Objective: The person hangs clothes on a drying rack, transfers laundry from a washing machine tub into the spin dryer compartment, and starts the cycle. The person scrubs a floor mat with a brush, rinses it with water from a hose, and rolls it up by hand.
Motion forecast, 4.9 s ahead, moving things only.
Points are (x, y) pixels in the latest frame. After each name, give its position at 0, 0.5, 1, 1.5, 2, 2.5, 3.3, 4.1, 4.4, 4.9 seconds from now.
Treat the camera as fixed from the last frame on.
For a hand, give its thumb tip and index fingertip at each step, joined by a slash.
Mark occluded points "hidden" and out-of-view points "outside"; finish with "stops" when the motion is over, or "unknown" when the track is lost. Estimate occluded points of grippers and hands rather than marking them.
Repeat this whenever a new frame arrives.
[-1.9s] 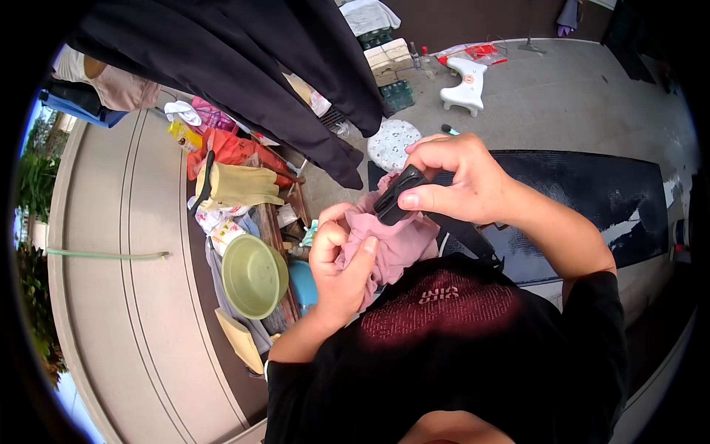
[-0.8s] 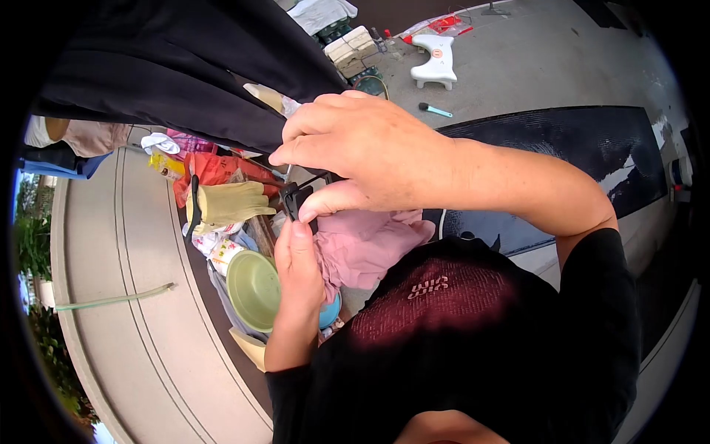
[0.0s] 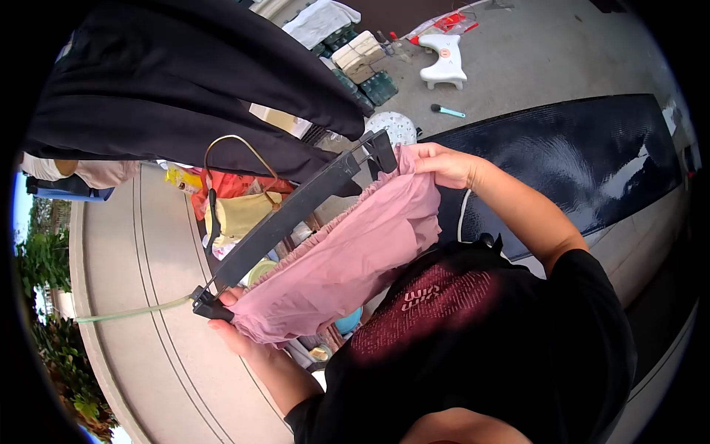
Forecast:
pink trousers: (344, 258) (355, 213) (362, 225) (382, 269) (405, 241) (393, 243) (253, 22) (208, 63) stops
black clip hanger: (294, 211) (274, 178) (280, 211) (305, 303) (312, 292) (318, 260) hidden hidden hidden hidden
left hand: (206, 324)/(230, 302) (211, 282)/(229, 262) (221, 289)/(217, 265) (313, 270)/(321, 230) (302, 266)/(301, 236) (323, 246)/(307, 203) (283, 298)/(284, 294) (326, 276)/(327, 271) (359, 285)/(363, 274) (431, 317)/(441, 309)
right hand: (410, 170)/(394, 165) (386, 113)/(380, 118) (364, 147)/(376, 167) (331, 275)/(352, 257) (371, 225)/(345, 210) (340, 256)/(356, 227) unknown

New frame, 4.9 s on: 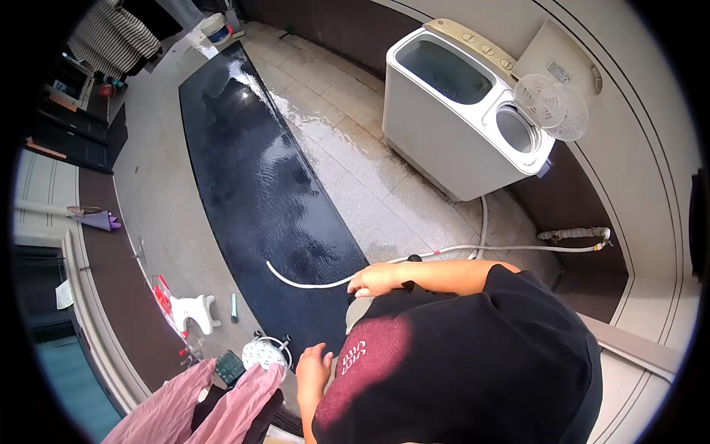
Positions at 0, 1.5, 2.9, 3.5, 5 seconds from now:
wet gray garment: hidden hidden (439, 61) (437, 96) (476, 85)
left hand: (330, 354)/(323, 344) (403, 54)/(393, 52) stops
right hand: (359, 296)/(352, 291) (449, 90)/(451, 89) (461, 61)/(466, 68) (447, 93)/(448, 94) (463, 83)/(466, 85)

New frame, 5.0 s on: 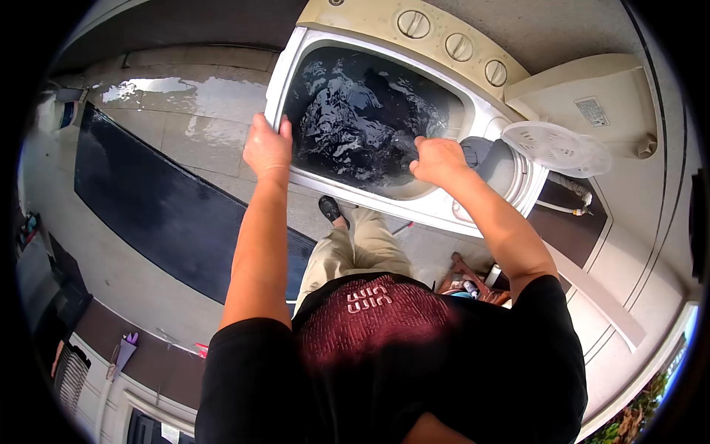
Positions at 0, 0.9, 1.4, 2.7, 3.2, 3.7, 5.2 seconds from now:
wet gray garment: (444, 155) (510, 189) hidden hidden hidden hidden hidden
wet black trousers: hidden hidden (378, 133) (571, 207) (443, 139) (434, 159) (444, 154)
right hand: (419, 163)/(424, 150) (521, 196)/(520, 187) (374, 161)/(388, 136) (678, 306)/(682, 277) (414, 134)/(420, 118) (478, 176)/(472, 165) (492, 189)/(491, 180)

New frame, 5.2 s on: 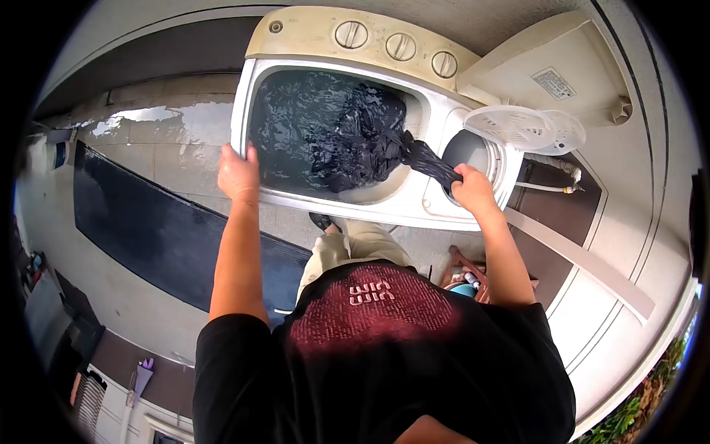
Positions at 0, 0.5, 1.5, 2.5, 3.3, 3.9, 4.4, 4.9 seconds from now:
wet black trousers: (405, 153) (391, 150) (497, 183) (477, 153) hidden hidden hidden hidden
left hand: (250, 145)/(233, 152) (251, 143)/(233, 151) (281, 130)/(281, 130) (276, 145)/(273, 124) (248, 133)/(230, 119) stops
right hand: (457, 181)/(456, 171) (400, 164)/(414, 142) (519, 186)/(512, 180) (430, 170)/(427, 164) (449, 66)/(449, 62) (450, 65)/(449, 66) (343, 141)/(349, 106) (335, 129)/(343, 108)

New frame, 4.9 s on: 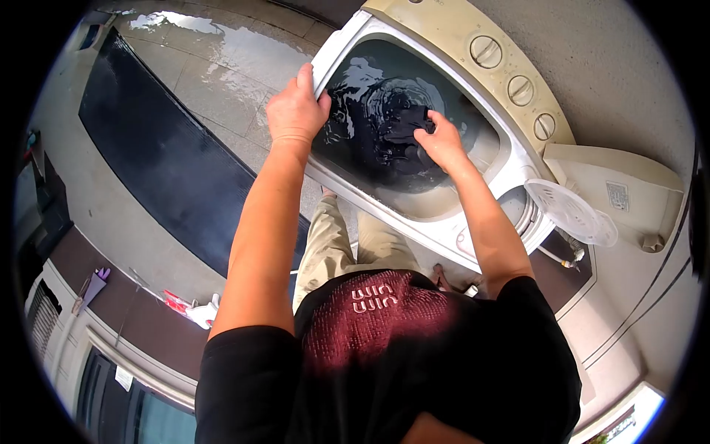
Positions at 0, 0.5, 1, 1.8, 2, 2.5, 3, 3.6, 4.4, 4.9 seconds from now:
wet dark navy garment: (397, 135) (381, 122) (395, 141) (464, 186) (434, 169) (450, 188) (434, 158) (447, 183) (508, 215) (483, 192)
right hand: (415, 132)/(428, 112) (378, 127)/(406, 110) (440, 167)/(441, 159) (518, 228)/(535, 222) (440, 157)/(454, 140) (421, 187)/(424, 175) (441, 174)/(453, 144) (408, 177)/(408, 171) (526, 232)/(534, 226) (510, 225)/(510, 226)

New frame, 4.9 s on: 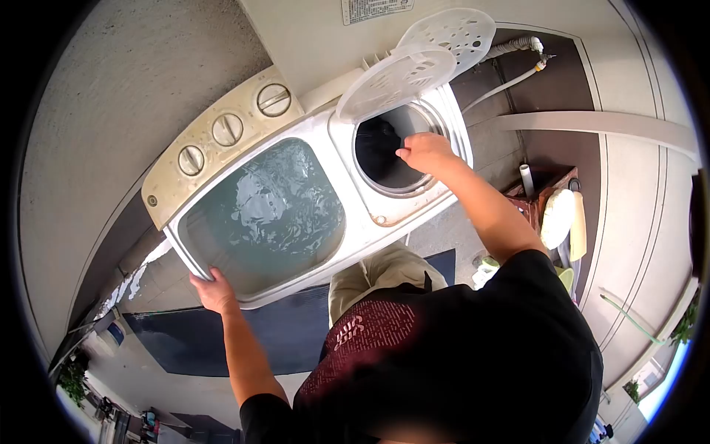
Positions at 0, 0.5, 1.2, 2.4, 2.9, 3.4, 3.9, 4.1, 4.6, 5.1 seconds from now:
round perforated plastic disc: (453, 39) (457, 35) (410, 171) hidden (378, 151) (378, 151) hidden hidden hidden hidden
translucent hinged inner lid: (396, 83) (396, 83) (396, 83) (396, 83) (396, 83) (396, 83) (396, 83) (404, 102) hidden hidden
beige spin dryer lid: (349, 28) (349, 28) (349, 28) (349, 28) (349, 28) (367, 11) (400, 64) (390, 137) (398, 189) (403, 197)
left hand: (210, 269)/(191, 273) (209, 269)/(190, 273) (216, 269)/(188, 272) (270, 263)/(270, 265) (272, 265)/(273, 268) (307, 314)/(298, 311) (379, 357)/(379, 356) (366, 346)/(365, 343) (358, 348)/(358, 346) (348, 352)/(346, 348)
right hand: (400, 155)/(409, 149) (487, 38)/(488, 33) (460, 173)/(436, 159) (363, 160)/(357, 151) (362, 134)/(349, 119) unknown

